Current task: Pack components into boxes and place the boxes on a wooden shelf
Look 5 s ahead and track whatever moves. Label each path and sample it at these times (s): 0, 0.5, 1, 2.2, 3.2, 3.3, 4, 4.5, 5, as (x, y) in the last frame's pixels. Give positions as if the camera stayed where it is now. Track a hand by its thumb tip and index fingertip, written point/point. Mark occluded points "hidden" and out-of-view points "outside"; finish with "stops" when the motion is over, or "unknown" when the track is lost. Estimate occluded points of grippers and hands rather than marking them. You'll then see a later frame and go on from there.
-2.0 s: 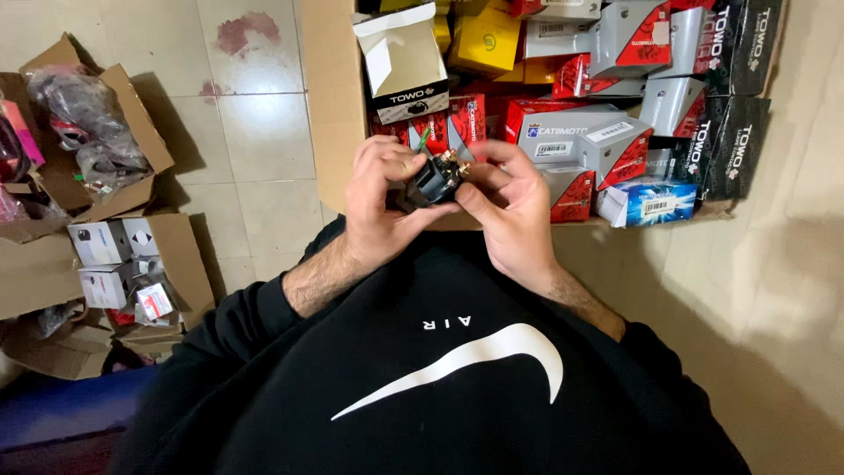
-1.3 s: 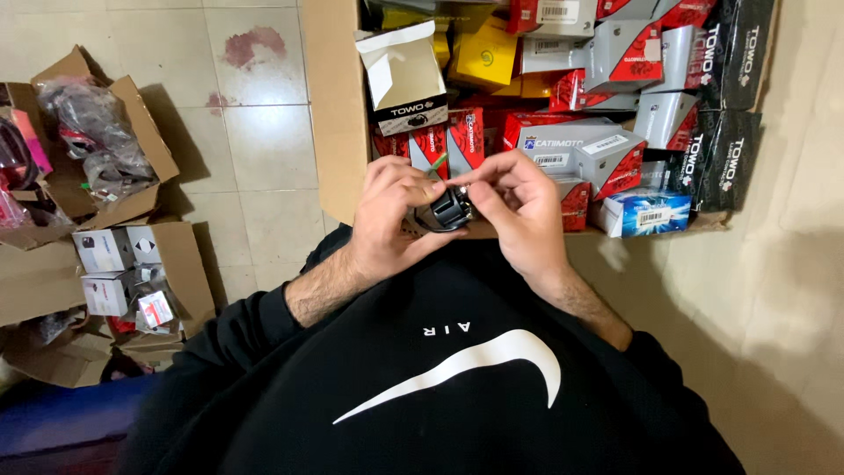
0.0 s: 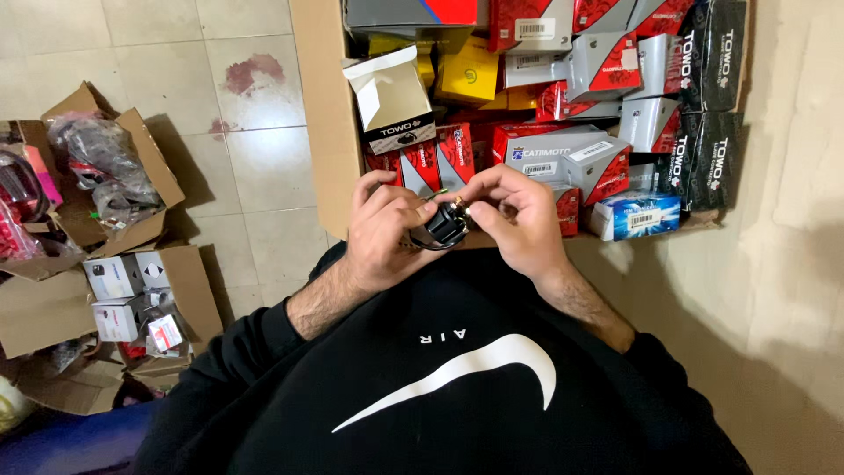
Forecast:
black starter relay with brass terminals: (444, 224) (443, 223) (436, 218) (434, 224) (401, 191) (405, 198) (417, 206) (421, 199) (437, 182)
small clear plastic bag: (417, 239) (416, 237) (405, 225) hidden (426, 229) (435, 225) hidden hidden hidden
left hand: (462, 227)/(442, 203) (464, 229)/(441, 201) (456, 251)/(434, 193) (455, 257)/(433, 197) (391, 209)/(403, 160) (402, 215)/(409, 162) (431, 224)/(437, 190) (434, 212)/(417, 178) (432, 198)/(420, 163)
right hand: (465, 204)/(462, 197) (460, 205)/(459, 194) (445, 231)/(448, 171) (443, 238)/(438, 189) (445, 230)/(447, 226) (459, 217)/(459, 215) (429, 218)/(427, 219) (430, 217)/(445, 177) (425, 217)/(450, 159)

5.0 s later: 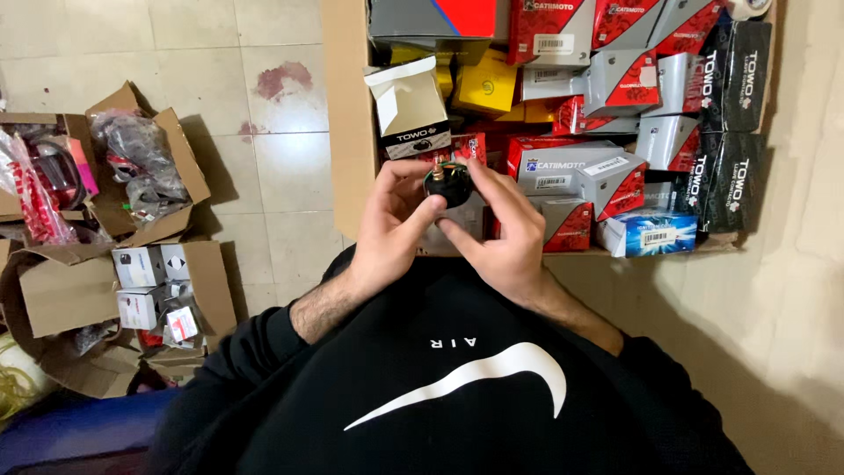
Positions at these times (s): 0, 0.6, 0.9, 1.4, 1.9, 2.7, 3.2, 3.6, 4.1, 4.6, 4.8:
black starter relay with brass terminals: (448, 185) (512, 163) (501, 216) (491, 206) (481, 200) (453, 208) (442, 221) (458, 205) (461, 220) (464, 234) (469, 224)
small clear plastic bag: hidden (441, 221) (453, 218) (456, 171) (464, 173) (458, 180) (453, 205) (458, 200) (454, 206) (456, 229) (461, 219)
left hand: (443, 201)/(434, 167) (453, 240)/(444, 202) (445, 226)/(427, 217) (474, 219)/(465, 219) (465, 221)/(462, 219) (462, 217)/(431, 214) (431, 195)/(414, 199) (476, 239)/(450, 168) (437, 193)/(424, 215) (455, 226)/(447, 215) (444, 204)/(445, 196)
right hand: (435, 218)/(461, 162) (520, 179)/(532, 131) (508, 234)/(510, 186) (491, 228)/(500, 167) (454, 219)/(499, 186) (485, 199)/(481, 215) (484, 211)/(486, 231) (503, 204)/(501, 227) (452, 231)/(468, 194) (449, 252)/(459, 211) (456, 241)/(461, 198)

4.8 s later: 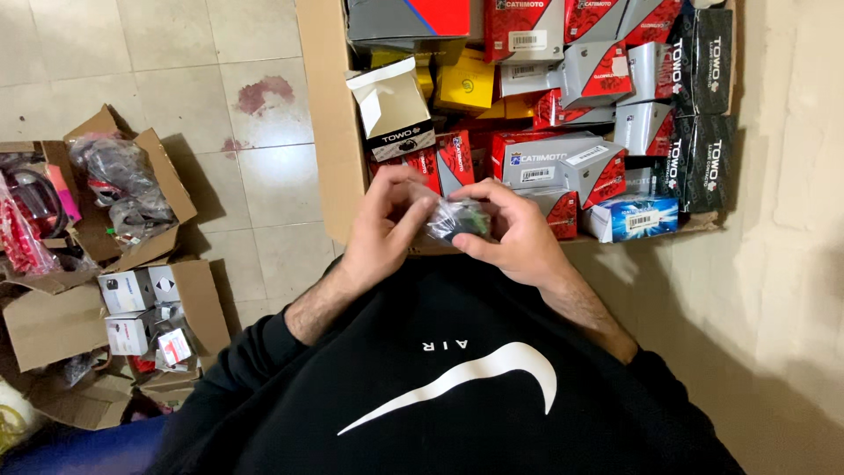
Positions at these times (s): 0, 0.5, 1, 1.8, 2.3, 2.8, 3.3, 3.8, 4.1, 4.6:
black starter relay with brass terminals: (459, 222) (468, 214) (452, 227) (462, 214) (420, 235) (462, 181) (438, 168) hidden hidden hidden
small clear plastic bag: (451, 218) (462, 211) (451, 225) (459, 211) (416, 234) (458, 177) (436, 165) hidden hidden hidden
small black and white TOWO box: (394, 119) (394, 119) (394, 119) (394, 119) (411, 138) (433, 157) (443, 162) (452, 167) (449, 156) (395, 199)
left hand: (434, 204)/(433, 196) (462, 244)/(461, 196) (443, 207)/(422, 192) (435, 221)/(444, 183) (399, 173)/(390, 174) (415, 180)/(426, 161) (417, 199)/(418, 154) (425, 189)/(426, 163) (438, 186)/(427, 147) (398, 208)/(372, 163)
right hand: (448, 240)/(450, 197) (461, 209)/(465, 177) (440, 246)/(438, 203) (441, 230)/(445, 201) (410, 257)/(407, 216) (447, 213)/(452, 174) (436, 189)/(438, 171) (460, 194)/(509, 168) (456, 188)/(459, 155) (402, 193)/(406, 181)

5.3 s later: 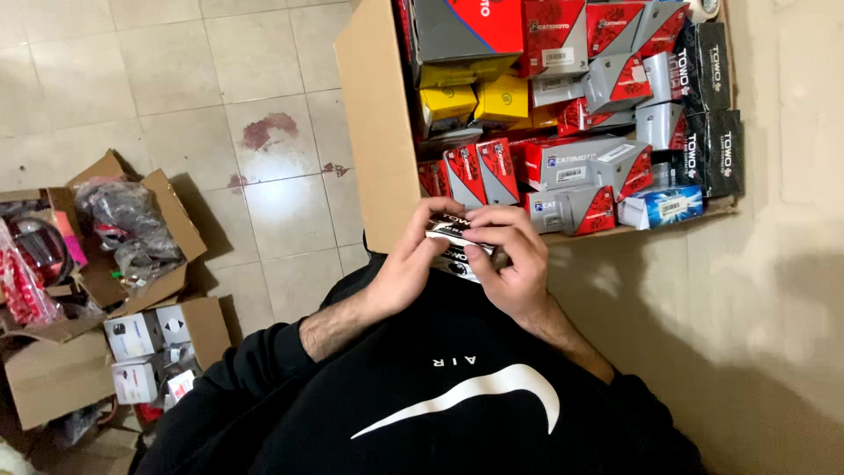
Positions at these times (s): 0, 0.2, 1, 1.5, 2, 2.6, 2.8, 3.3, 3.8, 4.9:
small black and white TOWO box: (456, 245) (470, 271) (452, 323) (323, 314) (63, 328) outside outside outside outside hidden
left hand: (447, 240)/(462, 211) (445, 264)/(458, 224) (432, 350)/(416, 293) (315, 317)/(318, 265) (80, 287)/(129, 302) outside outside outside outside unknown
right hand: (461, 240)/(461, 230) (450, 304)/(463, 256) (438, 362)/(450, 327) (309, 345)/(305, 329) outside outside outside outside outside unknown

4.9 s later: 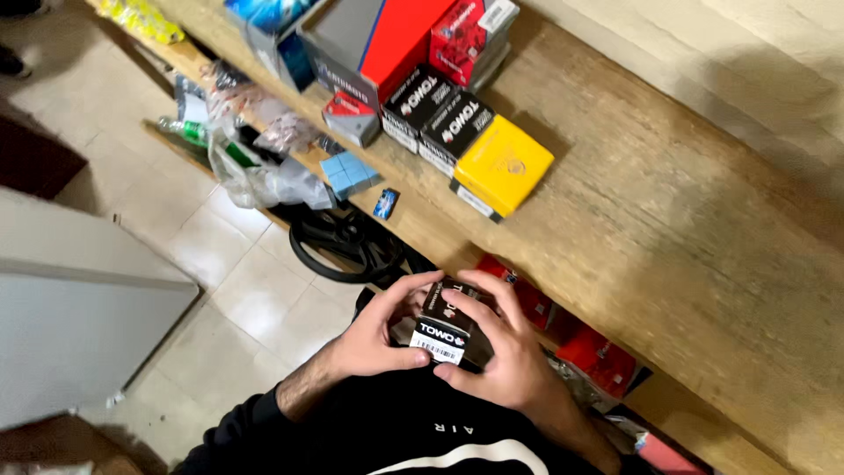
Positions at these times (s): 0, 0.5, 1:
small black and white TOWO box: (446, 321) (390, 99) (417, 42)
left hand: (433, 362)/(442, 270) (353, 144)/(323, 93) (378, 121)/(382, 103)
right hand: (427, 377)/(440, 291) (353, 145)/(371, 75) (403, 82)/(407, 17)

